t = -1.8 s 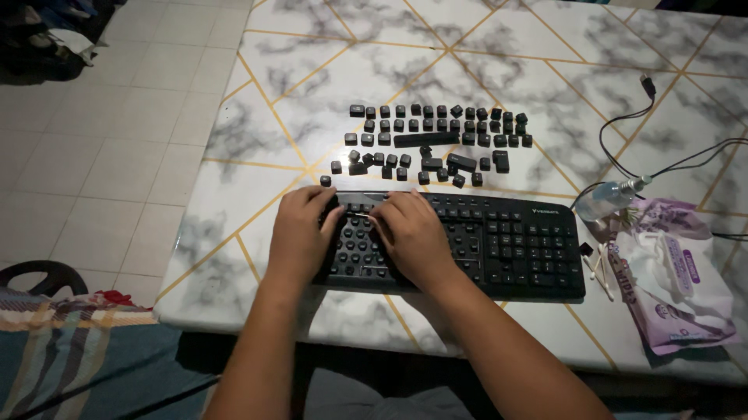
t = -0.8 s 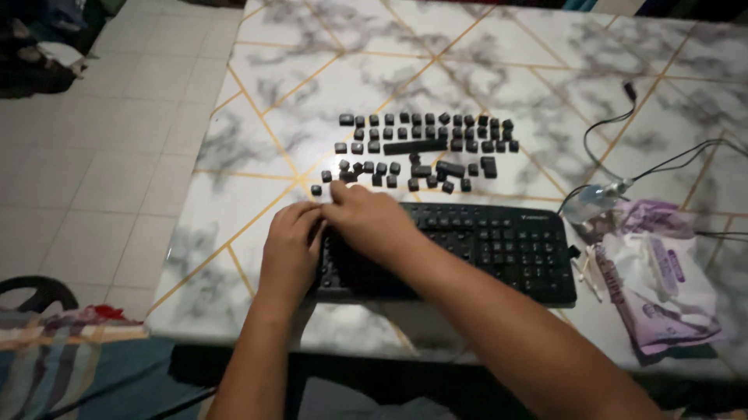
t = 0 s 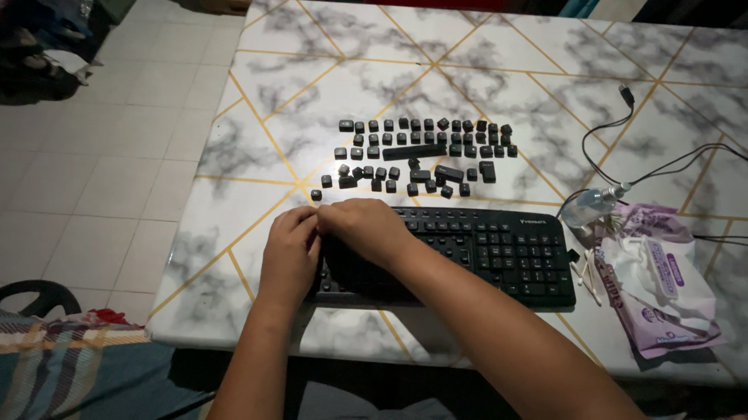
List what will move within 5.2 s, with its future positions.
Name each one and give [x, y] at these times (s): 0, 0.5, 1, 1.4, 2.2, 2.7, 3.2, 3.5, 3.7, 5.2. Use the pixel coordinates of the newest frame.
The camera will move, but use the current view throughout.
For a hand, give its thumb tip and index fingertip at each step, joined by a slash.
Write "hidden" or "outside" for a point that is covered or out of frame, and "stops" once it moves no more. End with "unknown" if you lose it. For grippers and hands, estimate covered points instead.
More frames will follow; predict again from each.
thin metal prying tool: hidden [334, 225] hidden hidden [330, 216] [336, 214] [338, 209] [330, 212] [332, 209] [365, 208]
left hand: [320, 232]/[322, 216] [326, 229]/[322, 216] [325, 231]/[323, 217] [322, 228]/[323, 213] [321, 227]/[323, 214] [322, 227]/[323, 215] [325, 226]/[323, 215] [325, 225]/[323, 214] [325, 226]/[324, 214] [339, 198]/[338, 197]
right hand: [326, 228]/[329, 225] [335, 220]/[347, 213] [337, 222]/[341, 220] [335, 221]/[328, 220] [335, 215]/[336, 211] [351, 211]/[342, 208] [353, 201]/[341, 199] [337, 208]/[334, 204] [333, 205]/[333, 200] [378, 217]/[378, 208]

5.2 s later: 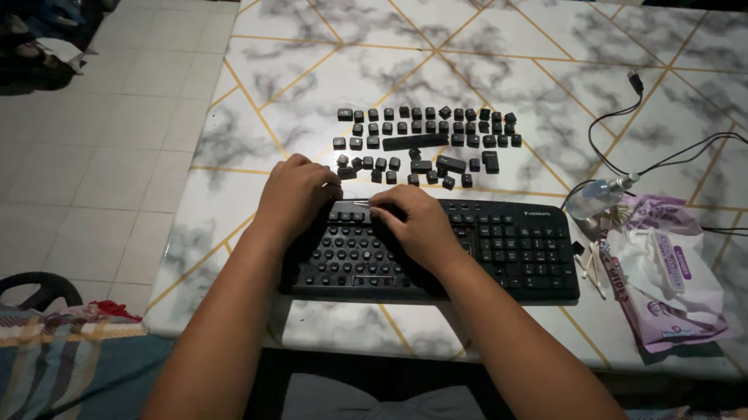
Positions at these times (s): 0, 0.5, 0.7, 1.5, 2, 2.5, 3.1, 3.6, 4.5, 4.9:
thin metal prying tool: [361, 203] [361, 204] [363, 205] [337, 202] [336, 207] [340, 208] [343, 210] [341, 204] [367, 194] [369, 196]
small black keycap: [334, 216] [334, 216] [334, 216] hidden hidden hidden hidden hidden [340, 197] [344, 188]
left hand: [335, 192]/[334, 191] [332, 193]/[331, 193] [327, 188]/[325, 181] [328, 222]/[326, 208] [329, 224]/[327, 211] [330, 224]/[327, 212] [330, 224]/[326, 213] [331, 223]/[326, 211] [341, 203]/[338, 195] [344, 194]/[341, 183]
right hand: [375, 212]/[375, 203] [375, 213]/[376, 204] [375, 213]/[377, 204] [351, 199]/[343, 190] [342, 202]/[337, 199] [349, 201]/[351, 195] [353, 208]/[358, 202] [342, 196]/[348, 193] [380, 200]/[383, 192] [383, 204]/[386, 198]

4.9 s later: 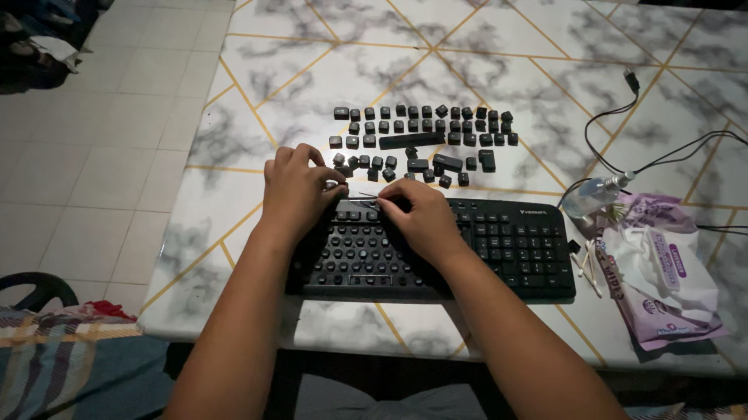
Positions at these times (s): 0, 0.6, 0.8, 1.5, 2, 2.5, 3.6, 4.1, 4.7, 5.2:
thin metal prying tool: [368, 195] [368, 196] [368, 195] [366, 200] [363, 196] [349, 204] [355, 202] [350, 208] [354, 213] [354, 213]
left hand: [343, 193]/[339, 181] [345, 193]/[343, 180] [345, 193]/[343, 180] [346, 191]/[342, 180] [340, 204]/[334, 190] [342, 224]/[339, 210] [340, 227]/[338, 211] stops
right hand: [381, 203]/[384, 196] [381, 203]/[385, 197] [379, 203]/[384, 197] [379, 203]/[381, 196] [377, 195]/[375, 186] [356, 201]/[359, 193] [358, 198]/[361, 190] [356, 204]/[359, 198] [365, 208]/[366, 202] [361, 210]/[364, 201]

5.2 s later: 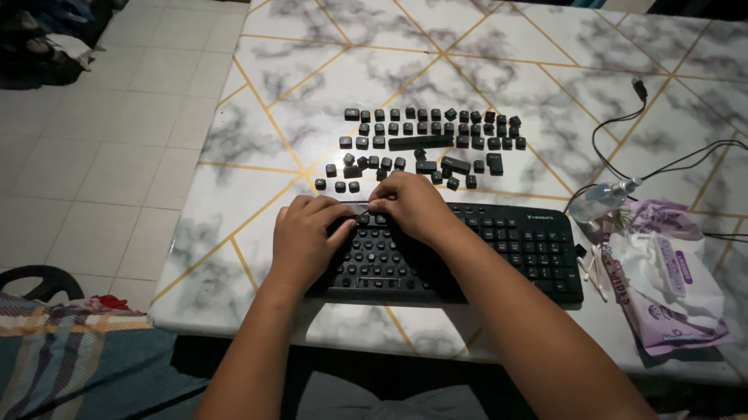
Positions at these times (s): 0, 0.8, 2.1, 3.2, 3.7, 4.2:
thin metal prying tool: [362, 212] [359, 209] [360, 197] [359, 197] [370, 184] [392, 173]
small black keycap: hidden hidden [349, 217] [347, 217] [350, 212] [371, 186]
left hand: [352, 225]/[349, 215] [352, 225]/[350, 214] [350, 221]/[347, 212] [343, 229]/[347, 211] [349, 223]/[347, 213] [373, 193]/[374, 186]
right hand: [369, 209]/[372, 201] [362, 200]/[368, 196] [370, 188]/[378, 190] [368, 190]/[377, 191] [378, 175]/[382, 177] [400, 156]/[401, 162]

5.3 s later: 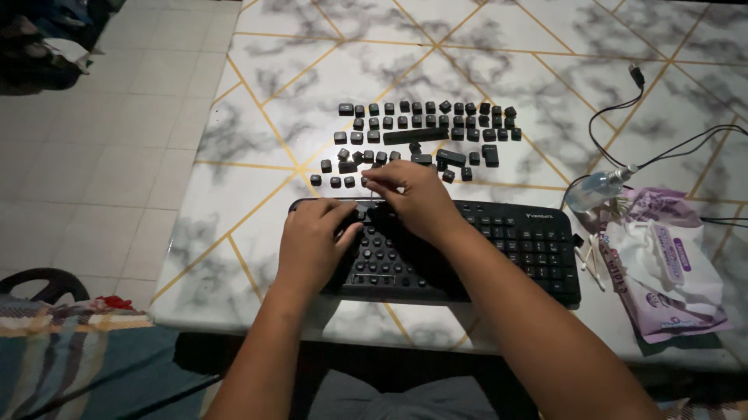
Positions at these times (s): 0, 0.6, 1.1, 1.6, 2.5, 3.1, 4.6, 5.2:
thin metal prying tool: [372, 194] [365, 206] [367, 205] [363, 207] [370, 187] [415, 167] [422, 173] [404, 187]
small black keycap: hidden hidden hidden hidden [363, 209] [396, 187] [385, 182] [382, 183]
left hand: [358, 228]/[352, 207] [356, 226]/[354, 215] [356, 223]/[355, 214] [356, 225]/[355, 215] [364, 218]/[361, 207] [396, 195]/[392, 187] [385, 190]/[385, 173] [362, 208]/[364, 194]
right hand: [370, 187]/[366, 175] [366, 202]/[363, 193] [372, 197]/[374, 192] [367, 196]/[369, 193] [379, 182]/[380, 180] [427, 170]/[428, 165] [434, 177]/[436, 172] [417, 187]/[415, 180]

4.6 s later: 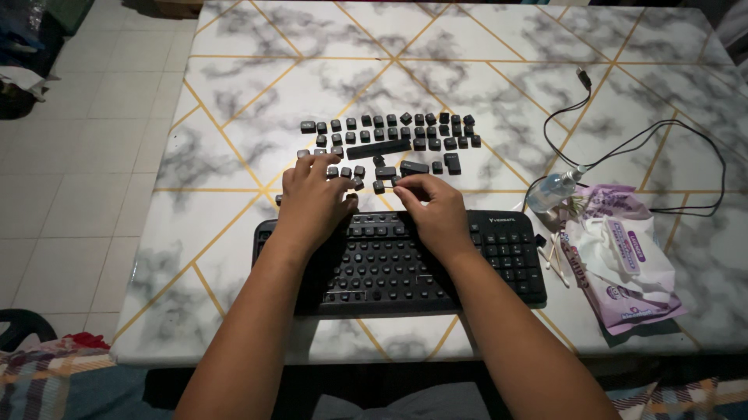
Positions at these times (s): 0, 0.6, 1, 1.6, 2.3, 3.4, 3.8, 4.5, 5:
thin metal prying tool: [387, 187] [370, 201] [354, 215] [348, 219] [347, 219] [408, 173] [415, 187] [393, 196] [354, 213]
small black keycap: [348, 230] [348, 230] [348, 230] [346, 229] [343, 228] [349, 226] [375, 203] [369, 199] hidden
left hand: [353, 204]/[352, 187] [329, 225]/[330, 211] [340, 242]/[335, 226] [342, 240]/[337, 227] [343, 239]/[341, 228] [349, 231]/[348, 222] [373, 208]/[368, 203] [355, 196]/[354, 194] [350, 237]/[345, 221]
right hand: [398, 190]/[400, 185] [382, 201]/[380, 194] [368, 214]/[360, 210] [354, 210]/[357, 205] [346, 208]/[359, 204] [421, 164]/[417, 170] [420, 181]/[421, 186] [400, 188]/[401, 191] [355, 209]/[358, 201]

